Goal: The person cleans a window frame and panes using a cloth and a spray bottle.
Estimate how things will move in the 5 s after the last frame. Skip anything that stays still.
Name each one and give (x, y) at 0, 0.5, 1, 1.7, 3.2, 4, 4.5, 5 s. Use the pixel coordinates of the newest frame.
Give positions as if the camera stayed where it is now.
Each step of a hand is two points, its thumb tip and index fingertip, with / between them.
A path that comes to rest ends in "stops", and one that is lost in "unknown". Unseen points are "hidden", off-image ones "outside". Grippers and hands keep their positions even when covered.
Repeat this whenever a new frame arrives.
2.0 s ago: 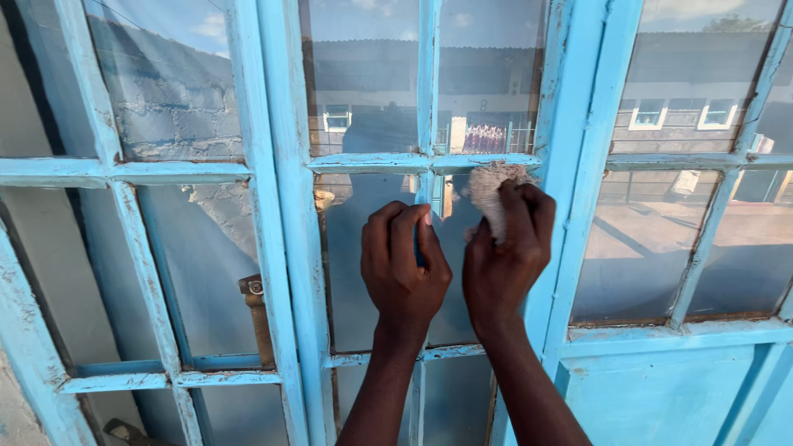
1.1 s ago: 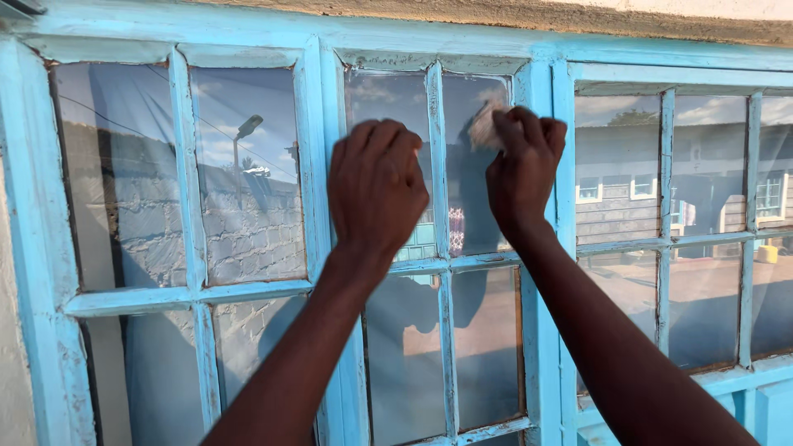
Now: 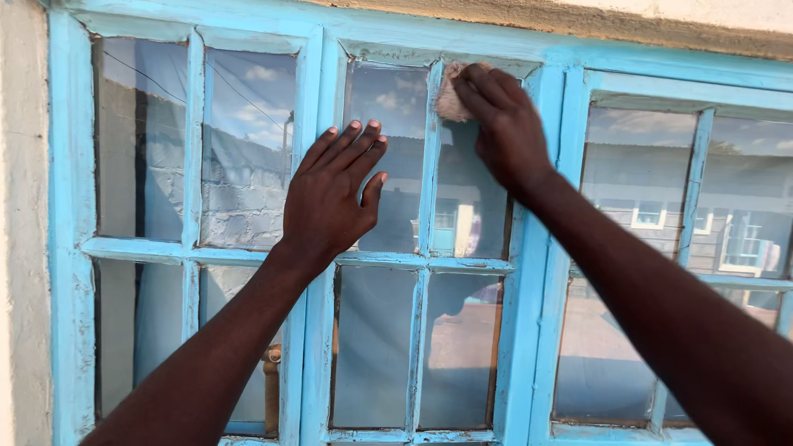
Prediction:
beige cleaning cloth: (454, 94) (474, 250) (446, 220) (449, 257) (391, 105) (369, 235) (399, 163) (340, 257)
left hand: (379, 175)/(383, 142) (384, 186)/(374, 147) (372, 186)/(369, 149) (372, 189)/(365, 154) (311, 177)/(305, 125) (306, 182)/(313, 134) (311, 176)/(323, 167) (304, 183)/(321, 185)
right hand: (474, 107)/(458, 76) (494, 269)/(457, 252) (460, 258)/(430, 228) (484, 290)/(456, 250) (413, 140)/(398, 102) (393, 237)/(349, 233) (412, 190)/(386, 169) (367, 272)/(330, 243)

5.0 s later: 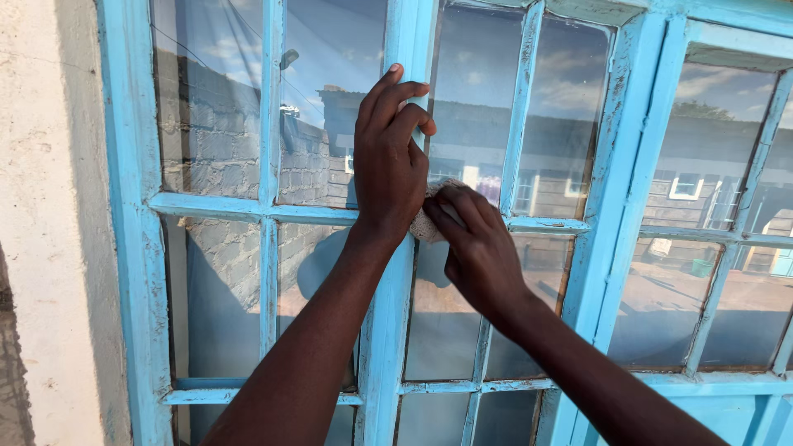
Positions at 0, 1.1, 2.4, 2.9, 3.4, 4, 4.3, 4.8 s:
beige cleaning cloth: (432, 216) (462, 9) (299, 112) (358, 30) (342, 152) outside (288, 22) outside
left hand: (401, 133)/(424, 135) (410, 125)/(421, 131) (309, 147)/(290, 108) (325, 53)/outside (318, 183)/(342, 115) (337, 37)/outside (276, 72)/outside (349, 46)/outside
right hand: (459, 233)/(426, 201) (507, 48)/(468, 1) (362, 174)/(346, 72) (388, 92)/(383, 56) (392, 93)/(379, 66) (405, 98)/(401, 62) (406, 93)/(399, 60) (405, 102)/(394, 72)

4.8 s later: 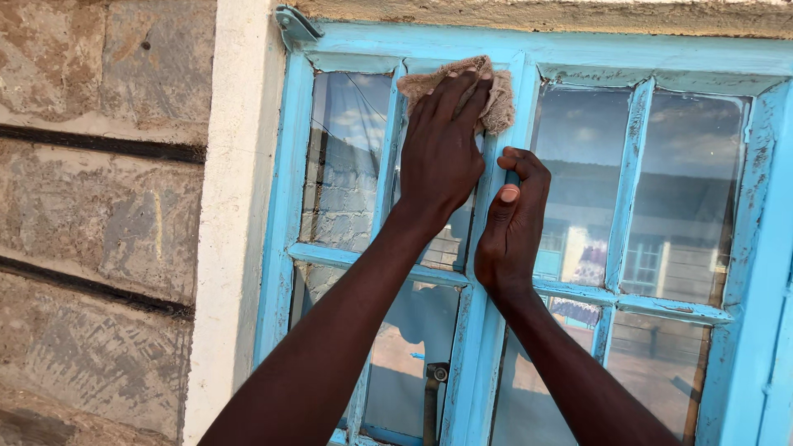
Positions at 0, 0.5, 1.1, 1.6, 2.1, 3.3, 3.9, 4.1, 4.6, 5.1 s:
beige cleaning cloth: (468, 92) (462, 181) (405, 240) (447, 236) (430, 271) (361, 80) (337, 90) (328, 135) (373, 166) (333, 268)
left hand: (463, 139)/(482, 86) (446, 216)/(465, 170) (386, 266)/(412, 227) (422, 262)/(453, 223) (390, 289)/(437, 265) (365, 118)/(350, 68) (321, 118)/(335, 71) (308, 172)/(316, 121) (355, 195)/(374, 152) (300, 289)/(331, 249)
right hand: (512, 189)/(502, 161) (521, 187)/(508, 154) (507, 189)/(497, 163) (524, 193)/(496, 175) (516, 190)/(493, 177) (487, 187)/(479, 187) (486, 191)/(477, 192) (486, 192)/(478, 197) (485, 201)/(478, 206) (492, 214)/(479, 215)

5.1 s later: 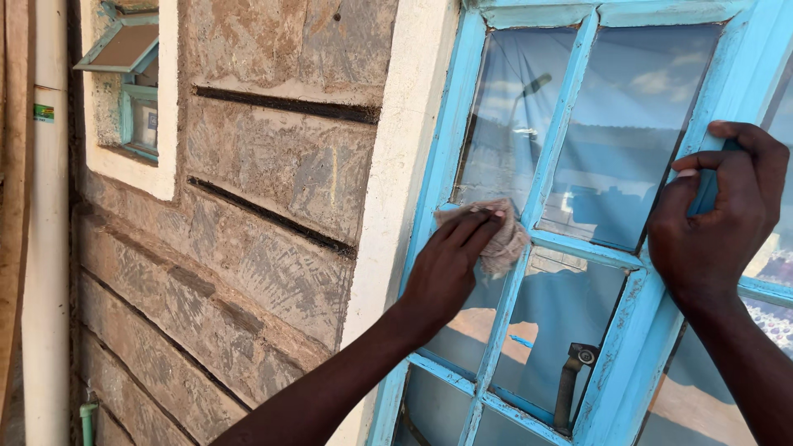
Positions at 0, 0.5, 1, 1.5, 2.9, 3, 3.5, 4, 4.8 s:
beige cleaning cloth: (496, 233) (508, 236) (468, 215) (497, 64) (462, 188) (470, 186) (511, 44) (621, 21) (551, 201)
left hand: (461, 249)/(497, 214) (472, 258)/(505, 218) (445, 237)/(463, 195) (474, 96)/(487, 44) (451, 219)/(461, 174) (450, 214)/(466, 169) (498, 68)/(510, 36) (602, 47)/(595, 25) (540, 222)/(541, 193)
right hand: (710, 193)/(689, 194) (712, 194)/(693, 192) (713, 199)/(690, 193) (707, 186)/(687, 188) (700, 192)/(686, 197) (705, 190)/(692, 196) (686, 196)/(680, 190) (693, 192)/(686, 186) (672, 205)/(664, 201)

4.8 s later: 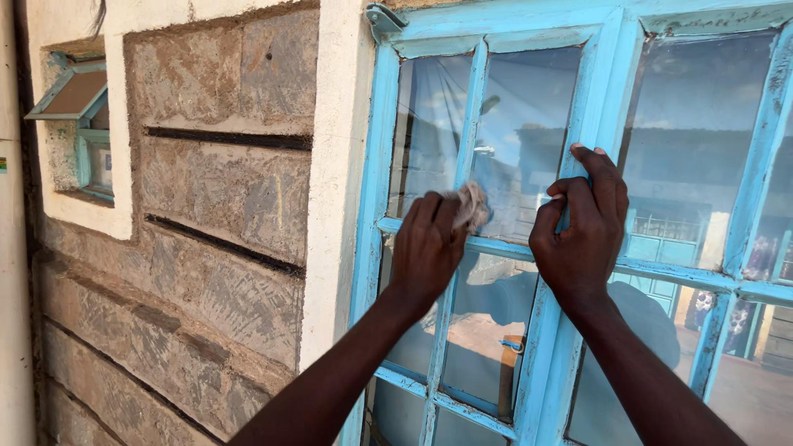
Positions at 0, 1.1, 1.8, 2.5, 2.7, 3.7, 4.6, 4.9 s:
beige cleaning cloth: (466, 207) (563, 85) (553, 224) (551, 282) (550, 285) (552, 287) (550, 299) (555, 300)
left hand: (460, 227)/(456, 201) (546, 99)/(571, 68) (527, 228)/(552, 210) (521, 284)/(545, 267) (521, 285)/(546, 272) (522, 289)/(547, 273) (523, 299)/(545, 286) (520, 305)/(547, 288)
right hand: (561, 202)/(554, 199) (563, 196)/(600, 180) (560, 266)/(581, 286) (533, 348)/(558, 384) (511, 386)/(545, 419) (523, 392)/(561, 425) (527, 405)/outside (528, 422)/outside

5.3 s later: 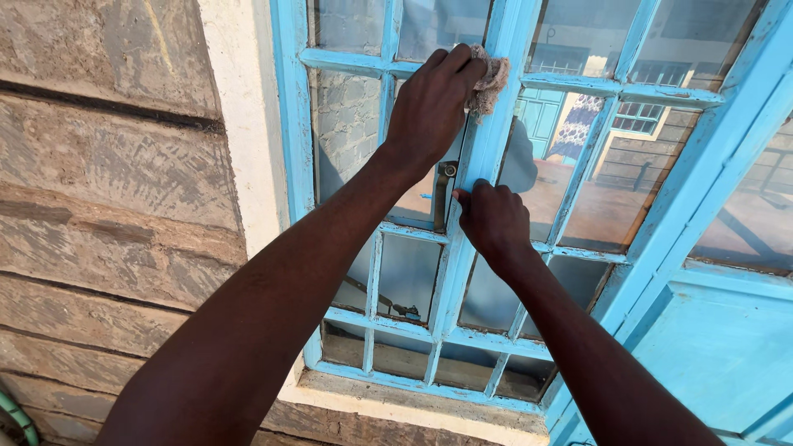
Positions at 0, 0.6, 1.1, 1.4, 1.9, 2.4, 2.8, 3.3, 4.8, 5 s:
right hand: (454, 191)/(477, 211) (457, 193)/(479, 214) (459, 187)/(483, 211) (455, 191)/(475, 214) (445, 219)/(465, 210) (449, 224)/(465, 205) (445, 220)/(453, 217) (443, 217)/(455, 220) (444, 212)/(452, 199) (445, 220)/(450, 213)

